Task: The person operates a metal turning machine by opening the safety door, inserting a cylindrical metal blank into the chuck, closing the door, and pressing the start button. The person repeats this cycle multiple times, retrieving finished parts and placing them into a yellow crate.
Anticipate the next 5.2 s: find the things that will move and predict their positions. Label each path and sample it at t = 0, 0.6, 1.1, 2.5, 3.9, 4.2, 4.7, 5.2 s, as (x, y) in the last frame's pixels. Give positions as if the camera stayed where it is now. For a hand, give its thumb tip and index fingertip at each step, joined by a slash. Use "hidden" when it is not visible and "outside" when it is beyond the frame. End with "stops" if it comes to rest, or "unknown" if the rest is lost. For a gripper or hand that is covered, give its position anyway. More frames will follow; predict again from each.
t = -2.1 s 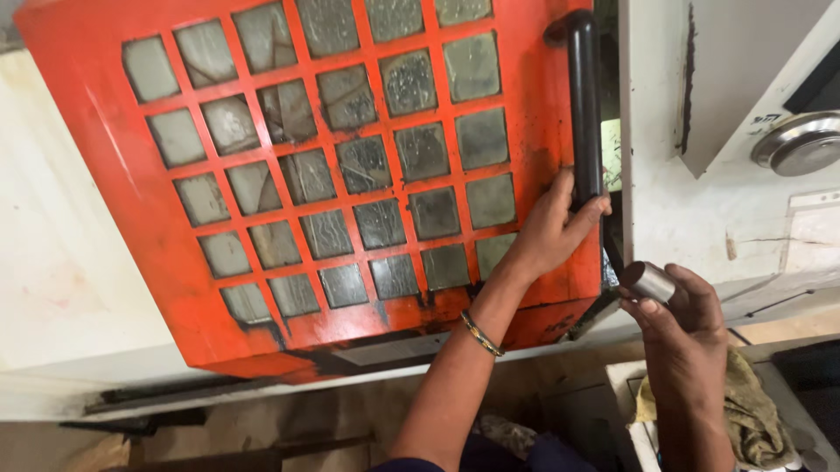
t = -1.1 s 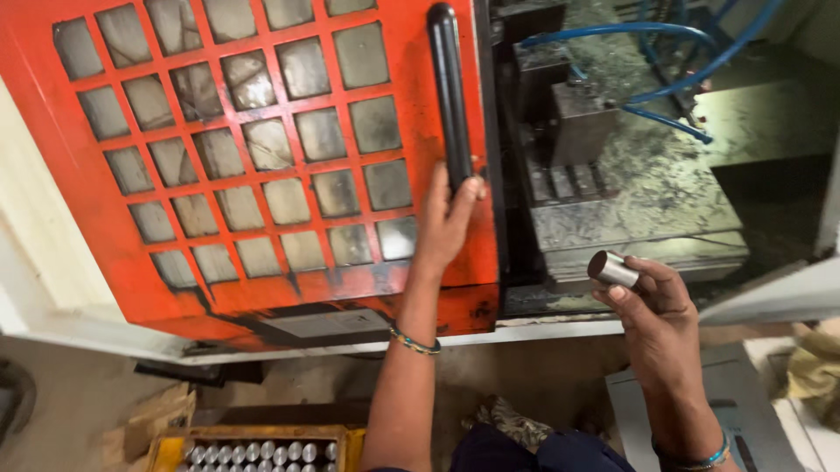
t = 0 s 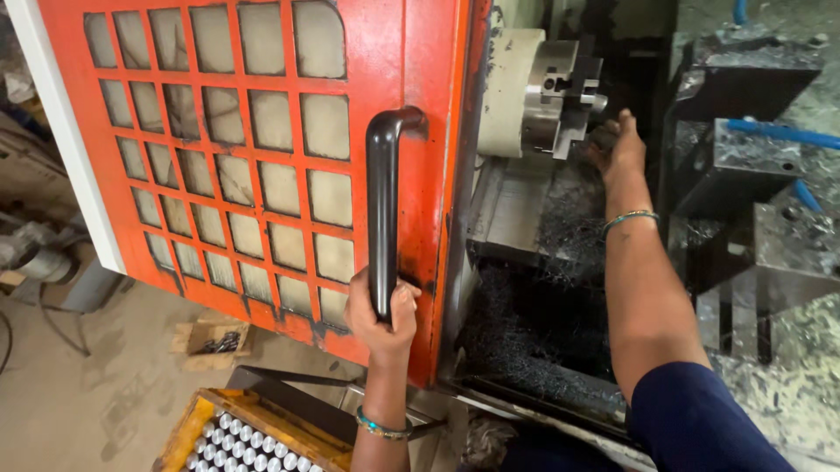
orange sliding safety door: (236, 177) (267, 145) (269, 146) (272, 132) (266, 133) (252, 138) (232, 177) (300, 237)
small steel cylinder: (604, 136) (604, 84) (597, 68) (568, 60) (565, 52) (567, 53) (576, 112) hidden
small steel cylinder: (596, 101) (601, 94) (605, 88) hidden hidden hidden (599, 262) outside
left hand: (400, 283)/(386, 262) (415, 213)/(404, 202) (414, 214)/(406, 204) (407, 185)/(397, 178) (404, 183)/(392, 174) (393, 201)/(384, 191) (377, 288)/(378, 279) outside/(564, 450)
right hand: (627, 93)/(601, 108) (621, 64)/(605, 64) (605, 57)/(603, 57) (576, 59)/(575, 69) (570, 54)/(570, 58) (569, 55)/(580, 53) (596, 234)/(588, 224) outside

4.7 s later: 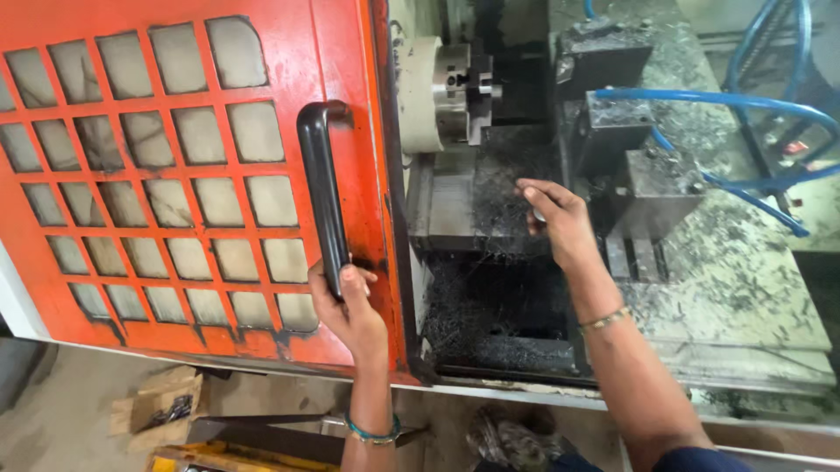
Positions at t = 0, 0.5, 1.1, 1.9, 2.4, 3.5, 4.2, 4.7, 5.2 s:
orange sliding safety door: (169, 202) (314, 312) outside outside stops
small steel cylinder: (538, 216) outside hidden outside outside outside outside outside outside
left hand: (348, 267)/(346, 263) (563, 376)/(544, 352) outside outside outside outside outside outside outside
right hand: (531, 192)/(523, 186) outside unknown

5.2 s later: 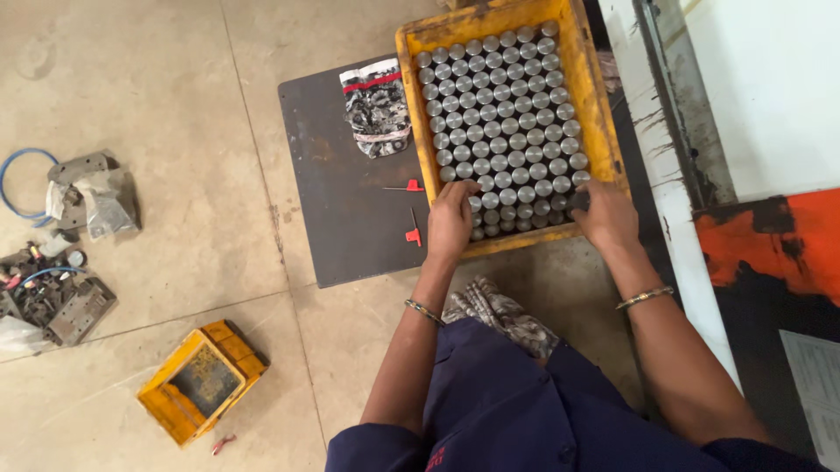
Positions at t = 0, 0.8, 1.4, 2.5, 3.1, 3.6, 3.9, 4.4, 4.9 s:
small steel cylinder: (579, 201) (472, 200) (478, 206) (511, 204) (508, 208) (485, 229) (477, 236) (478, 244) (478, 244)
left hand: (466, 195)/(476, 187) (459, 191)/(469, 177) (462, 192)/(472, 178) (482, 212)/(496, 188) (506, 225)/(502, 197) (462, 212)/(466, 197) (461, 210)/(465, 197) (461, 213)/(464, 198) (480, 217)/(481, 204)
right hand: (574, 212)/(584, 188) (473, 226)/(465, 205) (485, 231)/(479, 213) (524, 202)/(511, 195) (516, 214)/(511, 194) (486, 242)/(484, 225) (482, 237)/(480, 220) (495, 243)/(490, 235) (496, 247)/(499, 242)

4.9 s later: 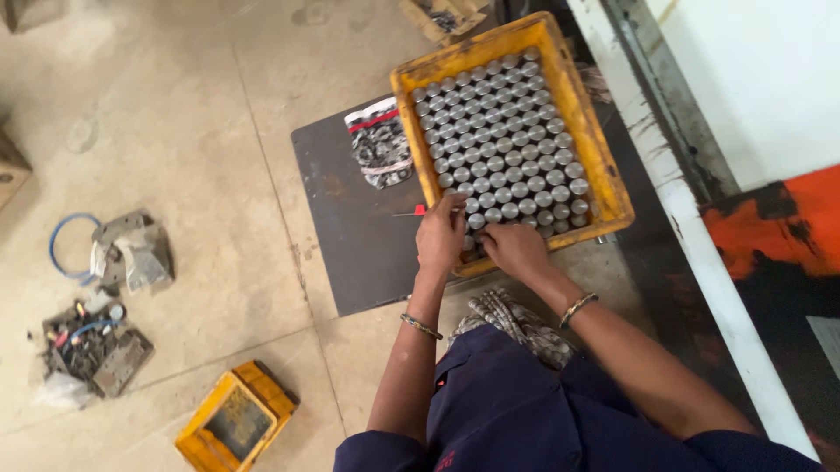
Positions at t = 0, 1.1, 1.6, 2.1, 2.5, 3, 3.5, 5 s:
left hand: (462, 211)/(462, 199) outside outside unknown
right hand: (483, 240)/(486, 236) outside outside outside outside outside outside outside

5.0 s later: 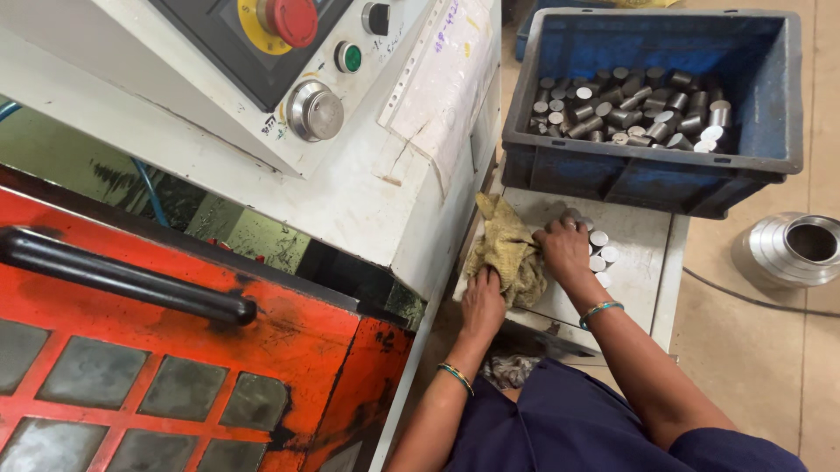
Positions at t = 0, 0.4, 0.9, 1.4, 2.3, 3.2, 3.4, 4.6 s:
dirty yellow-green rag: (507, 249) (501, 217) stops
small steel cylinder: hidden (511, 214) (466, 230) (455, 246) (401, 254) (261, 338) (260, 343) (252, 327)
left hand: (497, 288)/(492, 265) (493, 259)/(474, 229) (469, 248)/(450, 222) (466, 255)/(434, 234) (395, 283)/(383, 277) (243, 467)/(201, 470) (259, 453)/(202, 468) (267, 449)/(217, 450)
right hand: (545, 244)/(538, 238) (518, 228)/(518, 198) (484, 242)/(468, 214) (461, 254)/(442, 226) (408, 269)/(382, 248) (267, 349)/(252, 324) (268, 355)/(253, 331) (258, 336)/(235, 311)

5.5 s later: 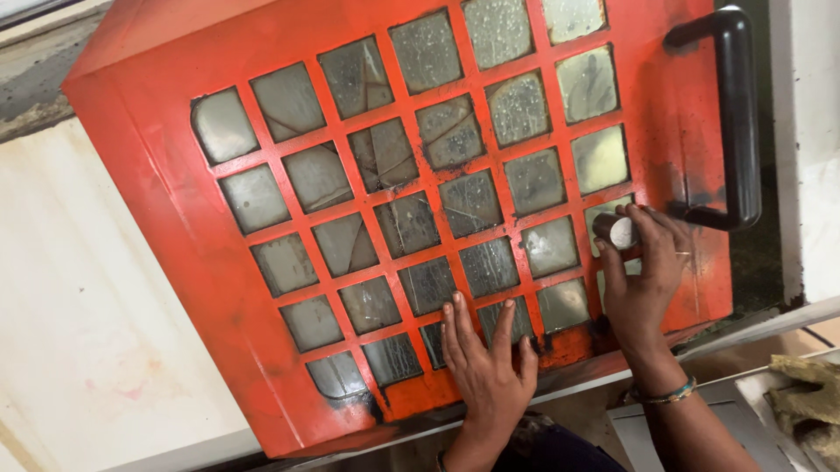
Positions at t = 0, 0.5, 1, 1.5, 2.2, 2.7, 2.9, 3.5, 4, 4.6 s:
small steel cylinder: (616, 231) (621, 229) (623, 228) (620, 228) (621, 229) (620, 229) (620, 228) (619, 230) (618, 232) (705, 247)
left hand: (523, 337)/(506, 301) (526, 337)/(510, 298) (526, 335)/(512, 296) (526, 335)/(511, 297) (526, 337)/(510, 299) (525, 335)/(510, 300) (526, 336)/(510, 299) (524, 337)/(510, 300) (523, 338)/(509, 303) (615, 295)/(608, 255)
right hand: (601, 240)/(629, 208) (608, 240)/(638, 209) (606, 239)/(634, 213) (605, 240)/(632, 213) (605, 240)/(632, 211) (605, 241)/(631, 211) (604, 240)/(632, 209) (603, 242)/(632, 210) (604, 244)/(630, 213) (686, 264)/(725, 229)

